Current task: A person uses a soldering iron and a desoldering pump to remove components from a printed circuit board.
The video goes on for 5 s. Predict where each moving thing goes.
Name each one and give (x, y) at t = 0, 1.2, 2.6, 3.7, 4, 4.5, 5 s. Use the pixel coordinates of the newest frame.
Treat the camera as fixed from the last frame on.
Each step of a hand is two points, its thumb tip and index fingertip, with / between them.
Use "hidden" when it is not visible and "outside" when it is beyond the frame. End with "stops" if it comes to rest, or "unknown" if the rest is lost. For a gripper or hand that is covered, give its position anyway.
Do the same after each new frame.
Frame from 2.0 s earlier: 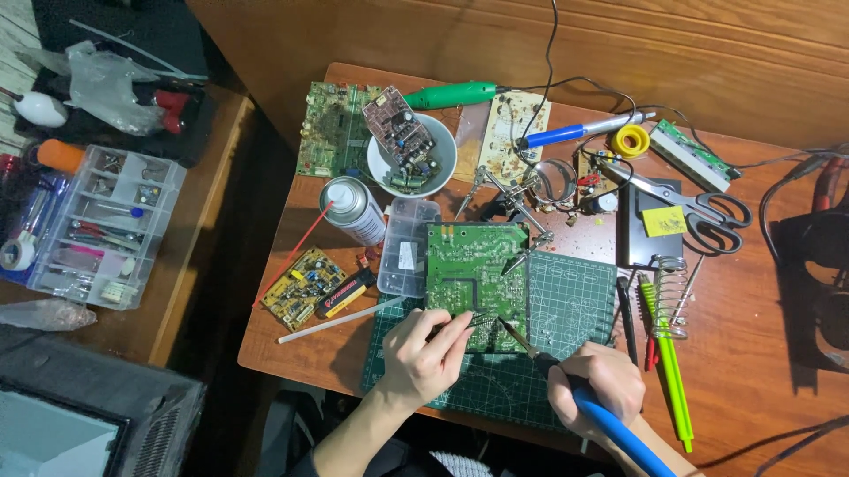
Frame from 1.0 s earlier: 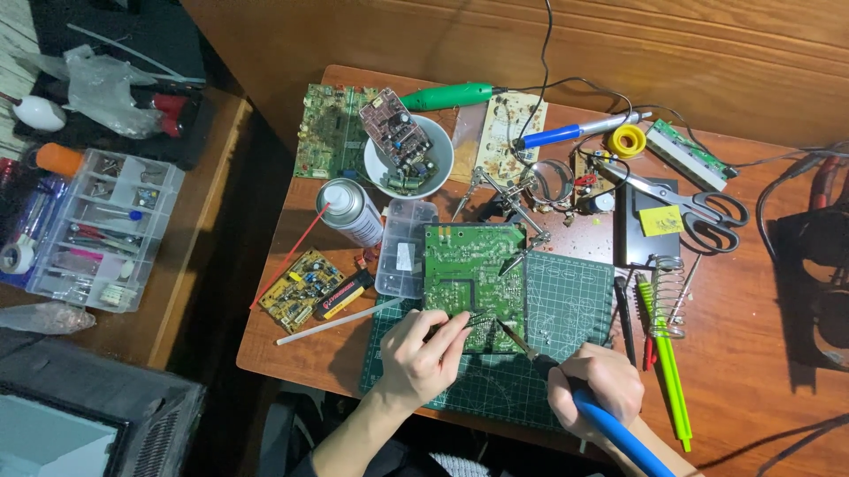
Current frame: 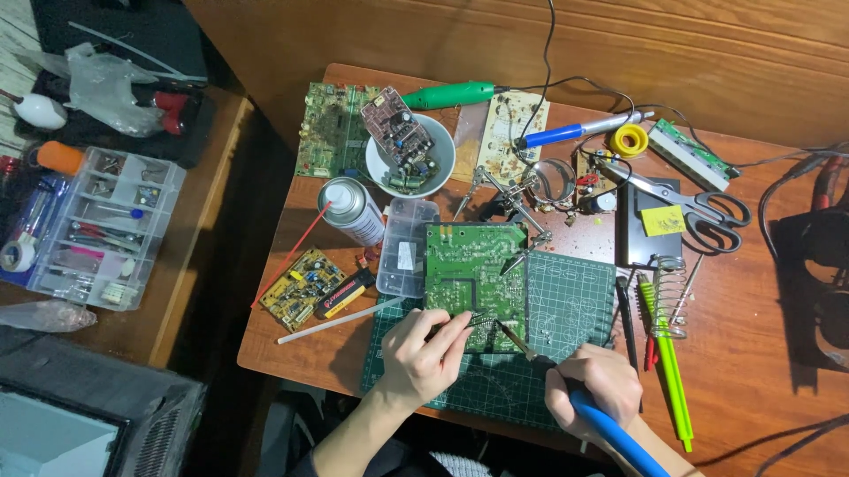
blue-handled soldering iron: (582, 400) (583, 401) (627, 433) (630, 443) (628, 443) (597, 418) (590, 415)
black tweezers: (467, 323) (467, 323) (466, 331) (483, 380) stops
left hand: (466, 324)/(468, 314) (466, 324)/(466, 314) (463, 332)/(463, 323) (488, 380)/(479, 381) (481, 382)/(481, 378) stops
right hand: (550, 375)/(556, 386) (554, 376)/(559, 387) (598, 402)/(600, 415) (600, 402)/(596, 410) (596, 407)/(594, 416) (566, 379)/(581, 407) (557, 378)/(571, 399)

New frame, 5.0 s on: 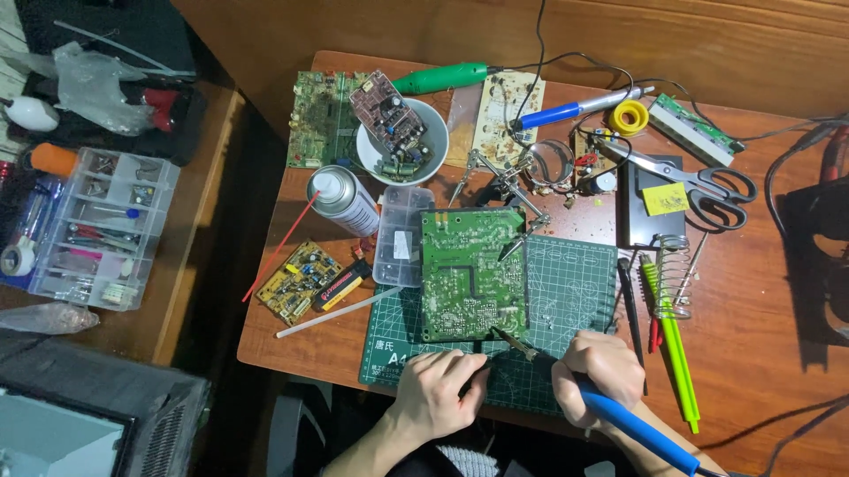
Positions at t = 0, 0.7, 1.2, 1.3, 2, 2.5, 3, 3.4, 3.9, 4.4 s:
blue-handled soldering iron: (592, 397) (593, 396) (598, 398) (596, 397) (600, 395) (597, 395) (594, 395) (621, 404) (622, 398) (611, 394)
right hand: (557, 362)/(572, 382) (560, 361)/(577, 384) (566, 363)/(585, 388) (564, 360)/(590, 385) (568, 362)/(586, 383) (564, 361)/(581, 382) (562, 363)/(577, 380) (590, 370)/(600, 387) (587, 359)/(613, 386) (581, 356)/(603, 384)

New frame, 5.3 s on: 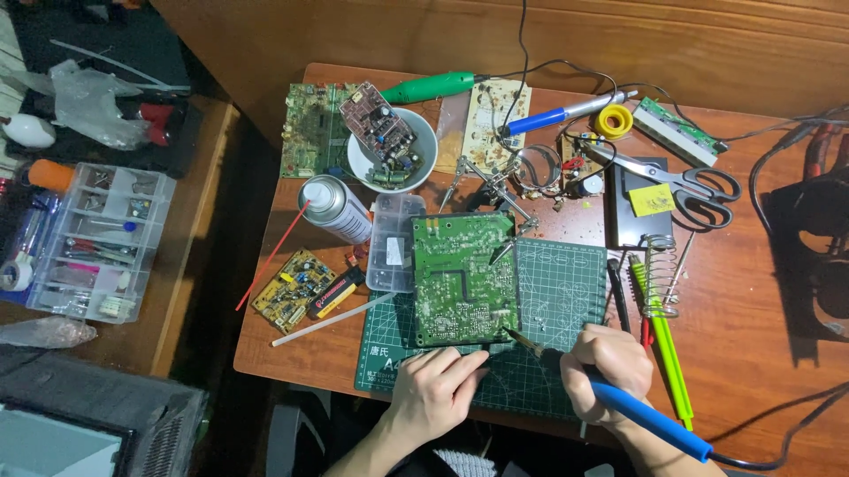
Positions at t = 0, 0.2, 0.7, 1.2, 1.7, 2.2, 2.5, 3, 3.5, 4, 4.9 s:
blue-handled soldering iron: (598, 388) (599, 388) (599, 389) (602, 389) (602, 389) (602, 391) (603, 391) (604, 391) (598, 389) (600, 392) (627, 420)
right hand: (570, 356)/(591, 381) (571, 359)/(590, 383) (571, 356)/(591, 381) (573, 353)/(594, 380) (573, 354)/(593, 381) (573, 353)/(593, 380) (573, 353)/(592, 379) (574, 354)/(594, 379) (570, 353)/(589, 379) (571, 359)/(590, 383) (597, 389)/(598, 391)

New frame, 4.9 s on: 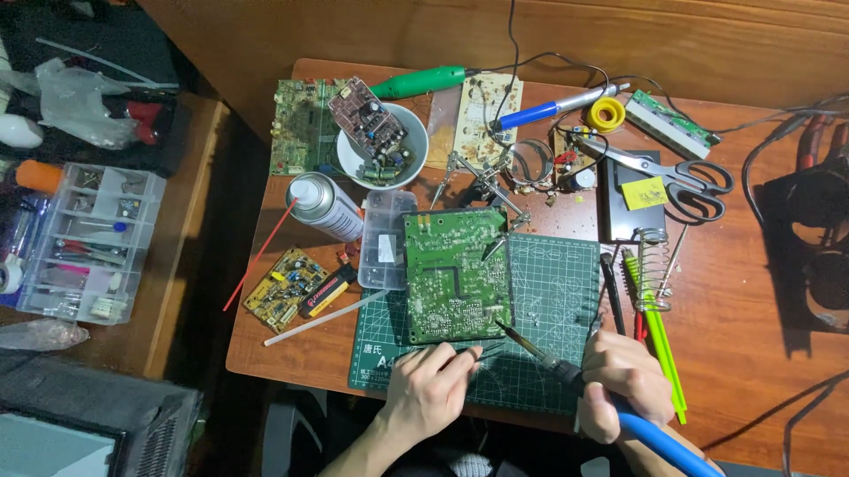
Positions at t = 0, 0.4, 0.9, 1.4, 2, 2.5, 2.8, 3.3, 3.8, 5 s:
blue-handled soldering iron: (620, 416) (618, 418) (618, 417) (617, 417) (611, 409) (596, 396) (590, 394) (588, 391) (579, 386) (586, 388)
black tweezers: (475, 356) (460, 365) (464, 366) (461, 365) (433, 354) (423, 321) (423, 319) (419, 315) (427, 320) (415, 309)
left hand: (476, 357)/(474, 361) (459, 365)/(462, 360) (460, 366)/(463, 360) (459, 365)/(462, 361) (430, 357)/(434, 346) (418, 323)/(424, 314) (417, 322)/(421, 312) (414, 320)/(418, 308) (423, 323)/(425, 313) (412, 318)/(414, 303)
right hand: (589, 385)/(590, 387) (587, 385)/(585, 388) (588, 383)/(582, 385) (586, 381)/(583, 384) (583, 374)/(582, 381) (567, 362)/(572, 376) (563, 357)/(569, 373) (562, 359)/(569, 375) (556, 352)/(564, 375) (559, 349)/(566, 370)

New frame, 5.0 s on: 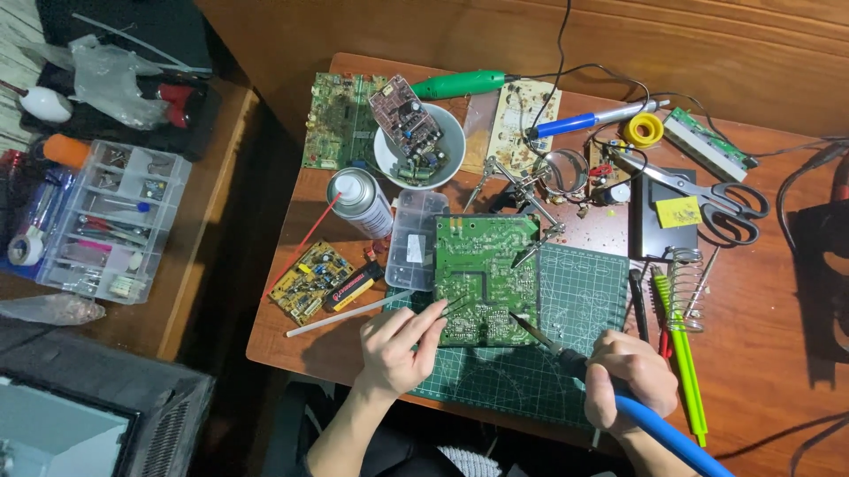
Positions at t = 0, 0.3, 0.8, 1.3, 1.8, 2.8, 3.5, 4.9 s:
blue-handled soldering iron: (620, 403) (611, 389) (601, 373) (605, 370) (607, 377) (612, 382) (611, 385) (605, 388)
right hand: (594, 362)/(598, 383) (585, 349)/(595, 380) (577, 337)/(582, 360) (583, 337)/(588, 360) (582, 343)/(588, 366) (589, 346)/(590, 367) (588, 345)/(587, 369) (577, 351)/(592, 378)

